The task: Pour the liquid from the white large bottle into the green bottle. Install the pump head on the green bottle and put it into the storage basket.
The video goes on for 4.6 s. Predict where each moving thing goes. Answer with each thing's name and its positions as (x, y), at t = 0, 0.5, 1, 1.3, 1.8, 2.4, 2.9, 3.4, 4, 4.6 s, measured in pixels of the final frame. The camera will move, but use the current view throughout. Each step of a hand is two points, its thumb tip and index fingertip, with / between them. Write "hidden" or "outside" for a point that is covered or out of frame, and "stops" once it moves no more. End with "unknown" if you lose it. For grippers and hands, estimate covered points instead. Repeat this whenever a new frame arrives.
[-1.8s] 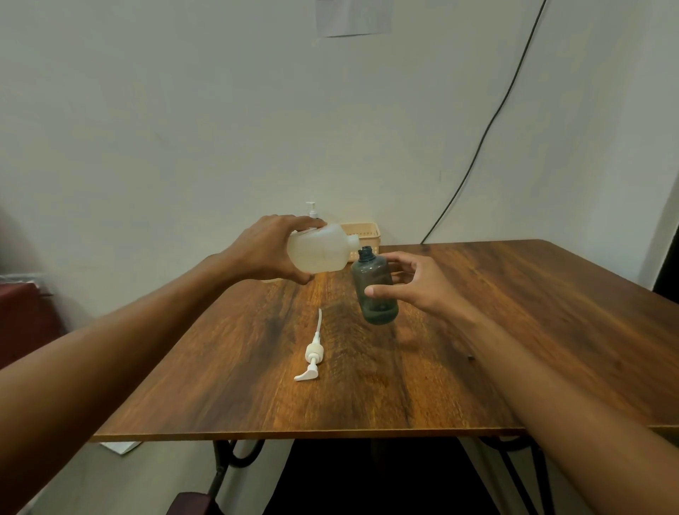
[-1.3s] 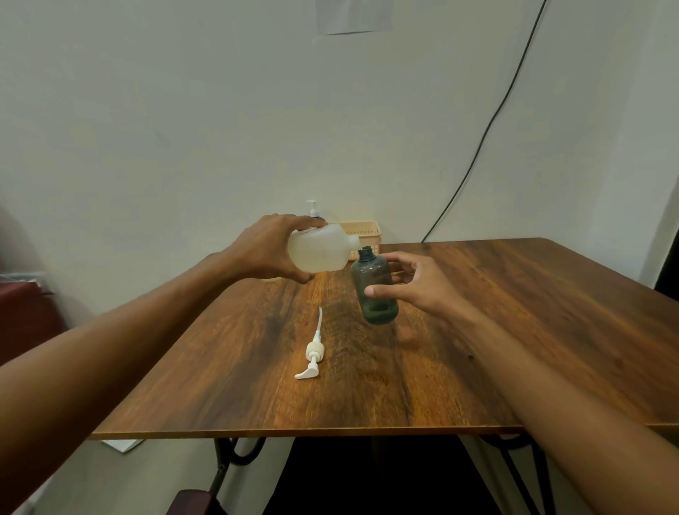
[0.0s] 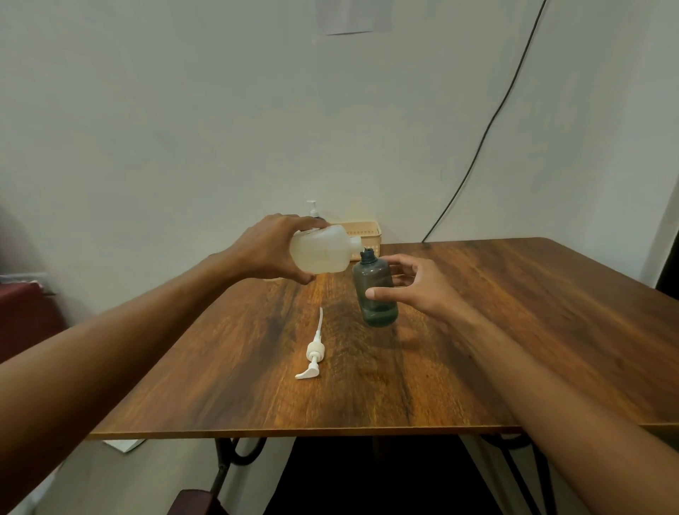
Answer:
large white bottle: (314, 251) (315, 251) (315, 251) (315, 256) (314, 264) (301, 274) (285, 303) stops
green bottle: (376, 290) (377, 291) (377, 290) (376, 290) (381, 275) (384, 273) (381, 283) (383, 283) (379, 283) (375, 292)
left hand: (318, 280)/(326, 223) (318, 279)/(326, 223) (319, 279)/(326, 223) (320, 281)/(325, 225) (334, 274)/(312, 230) (323, 276)/(291, 242) (305, 305)/(274, 276) (305, 292)/(256, 253) (398, 300)/(375, 256) (400, 301)/(368, 262)
right hand: (368, 289)/(374, 259) (369, 289)/(375, 259) (370, 290)/(377, 260) (369, 290)/(375, 259) (377, 274)/(385, 245) (379, 272)/(390, 243) (377, 282)/(386, 253) (379, 283)/(389, 254) (373, 287)/(385, 251) (477, 312)/(447, 314)

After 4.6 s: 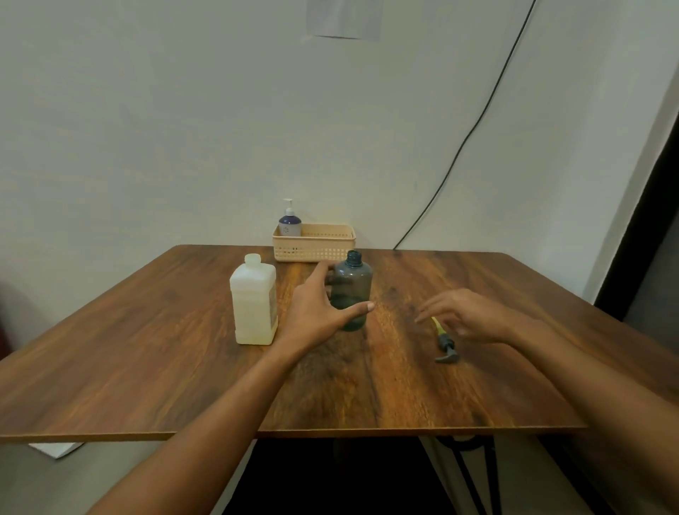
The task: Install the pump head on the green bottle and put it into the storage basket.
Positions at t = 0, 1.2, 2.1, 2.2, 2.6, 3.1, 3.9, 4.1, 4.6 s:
green bottle: (351, 293) (351, 307) (352, 310) (353, 309) (354, 312) (354, 309) (354, 310) (356, 311) (359, 312)
green pump head with yellow tube: (445, 342) (390, 206) (361, 268) (362, 267) (362, 274) (363, 267) stops
left hand: (376, 304)/(345, 263) (369, 320)/(346, 275) (373, 321)/(349, 277) (373, 322)/(349, 276) (374, 325)/(349, 281) (374, 320)/(350, 272) (374, 322)/(351, 275) (376, 324)/(353, 277) (381, 323)/(356, 276)
right hand: (444, 318)/(417, 319) (391, 216)/(387, 196) (364, 277)/(358, 255) (363, 278)/(358, 256) (353, 286)/(358, 261) (355, 272)/(356, 258) (362, 267)/(349, 256) (359, 273)/(355, 263) (365, 271)/(357, 261)

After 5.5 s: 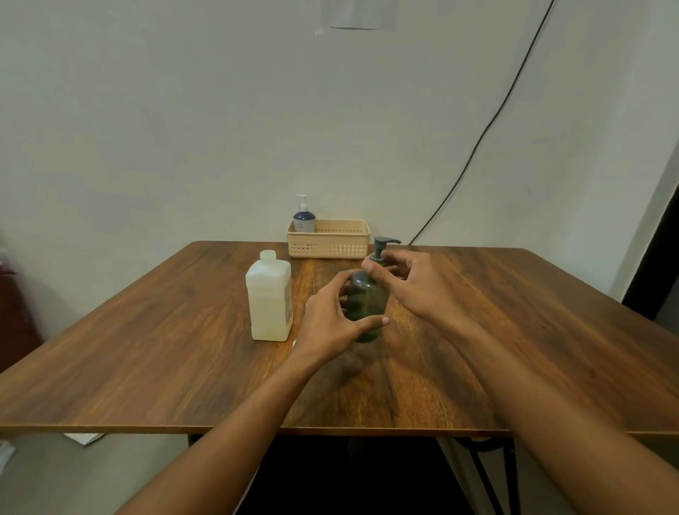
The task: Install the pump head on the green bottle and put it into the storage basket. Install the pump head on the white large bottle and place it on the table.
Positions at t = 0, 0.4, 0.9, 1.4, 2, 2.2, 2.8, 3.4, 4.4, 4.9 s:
green bottle: (367, 305) (366, 284) (372, 202) (364, 199) (357, 223) stops
white pump head: (296, 349) (296, 349) (296, 349) (296, 349) (296, 349) (296, 349) (296, 349) (296, 349) (296, 349) (304, 333)
green pump head with yellow tube: (377, 260) (370, 242) (377, 161) (367, 170) (357, 202) stops
left hand: (389, 316)/(363, 270) (385, 292)/(355, 256) (388, 206)/(360, 182) (359, 192)/(355, 185) (349, 215)/(349, 219) (349, 221)/(349, 224) (352, 214)/(350, 203) (328, 221)/(333, 203) (283, 282)/(264, 244) (288, 297)/(264, 264)
right hand: (365, 264)/(372, 250) (369, 269)/(377, 244) (371, 189)/(382, 174) (362, 191)/(371, 177) (354, 219)/(358, 208) (354, 225)/(359, 214) (362, 213)/(371, 202) (366, 223)/(368, 199) (313, 330)/(284, 325) (298, 331)/(277, 322)

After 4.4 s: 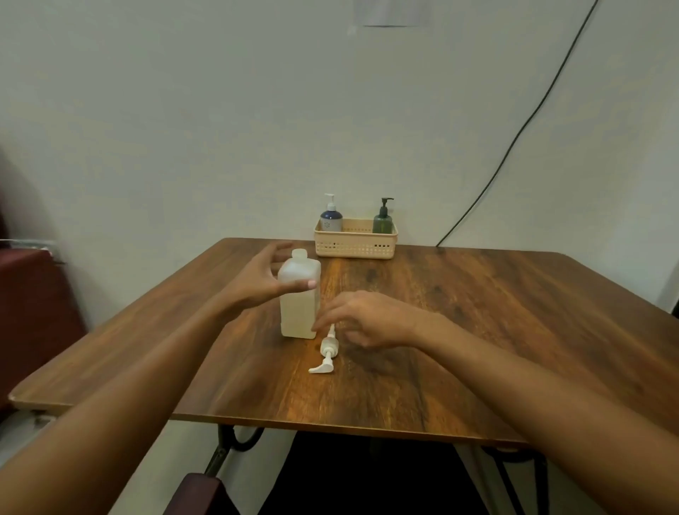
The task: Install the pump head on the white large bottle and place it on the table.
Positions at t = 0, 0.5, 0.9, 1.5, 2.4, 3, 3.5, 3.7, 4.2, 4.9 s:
large white bottle: (300, 296) (301, 295) (310, 295) (349, 293) (363, 281) (364, 279) (367, 284) (367, 287) stops
white pump head: (329, 346) (330, 331) (372, 198) (399, 127) (374, 200) (375, 216) (375, 227) (376, 231) (379, 234) (383, 231)
left hand: (315, 281)/(296, 242) (319, 296)/(295, 263) (327, 294)/(301, 256) (368, 292)/(342, 251) (386, 280)/(357, 237) (388, 274)/(361, 234) (391, 279)/(365, 238) (393, 281)/(366, 239) (396, 284)/(368, 240) (398, 281)/(374, 240)
right hand: (343, 329)/(314, 323) (328, 330)/(308, 319) (365, 209)/(358, 181) (400, 132)/(397, 106) (376, 203)/(372, 183) (379, 222)/(376, 200) (380, 231)/(378, 216) (379, 234)/(378, 219) (369, 246)/(382, 222) (384, 219)/(371, 217)

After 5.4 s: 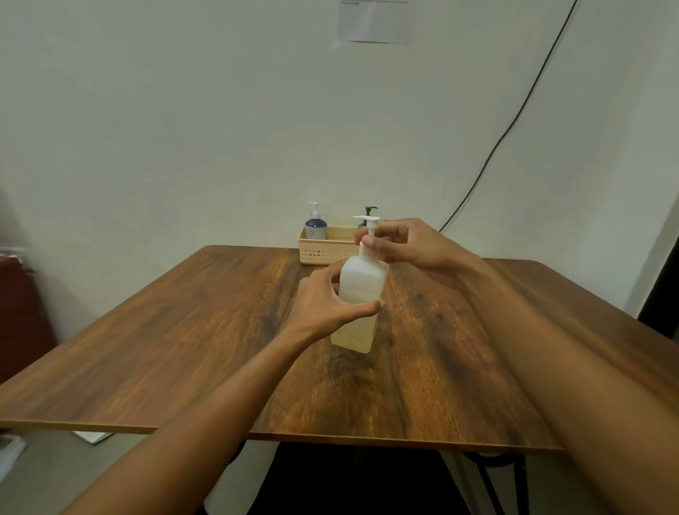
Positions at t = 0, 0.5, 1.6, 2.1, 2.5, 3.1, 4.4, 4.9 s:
large white bottle: (360, 302) (362, 300) (365, 297) (368, 291) (369, 277) (393, 279) (440, 247) (436, 244)
white pump head: (369, 244) (372, 243) (377, 237) (376, 235) (373, 223) (396, 228) (442, 211) (438, 217)
left hand: (383, 296)/(361, 258) (385, 297)/(363, 261) (391, 296)/(370, 260) (395, 286)/(373, 256) (391, 267)/(372, 247) (417, 267)/(399, 245) (440, 238)/(436, 221) (433, 239)/(430, 223)
right hand: (363, 240)/(359, 243) (355, 247)/(366, 246) (363, 236)/(371, 244) (374, 232)/(376, 234) (387, 258)/(391, 239) (401, 260)/(409, 238) (447, 232)/(454, 220) (443, 233)/(449, 226)

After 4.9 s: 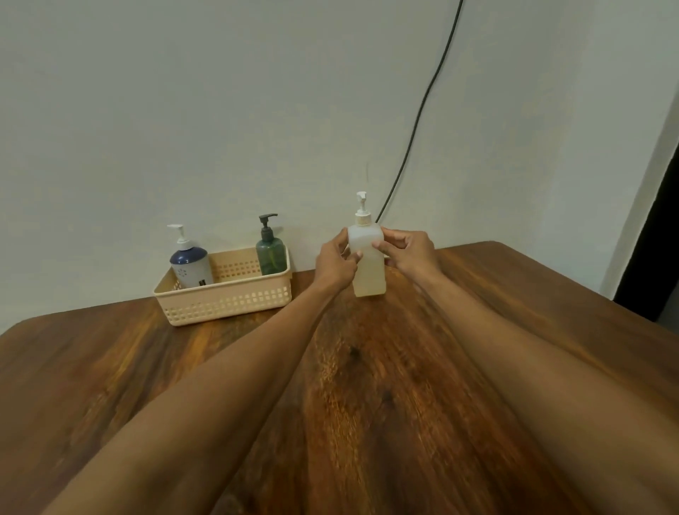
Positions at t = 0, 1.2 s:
large white bottle: (367, 259) (374, 243)

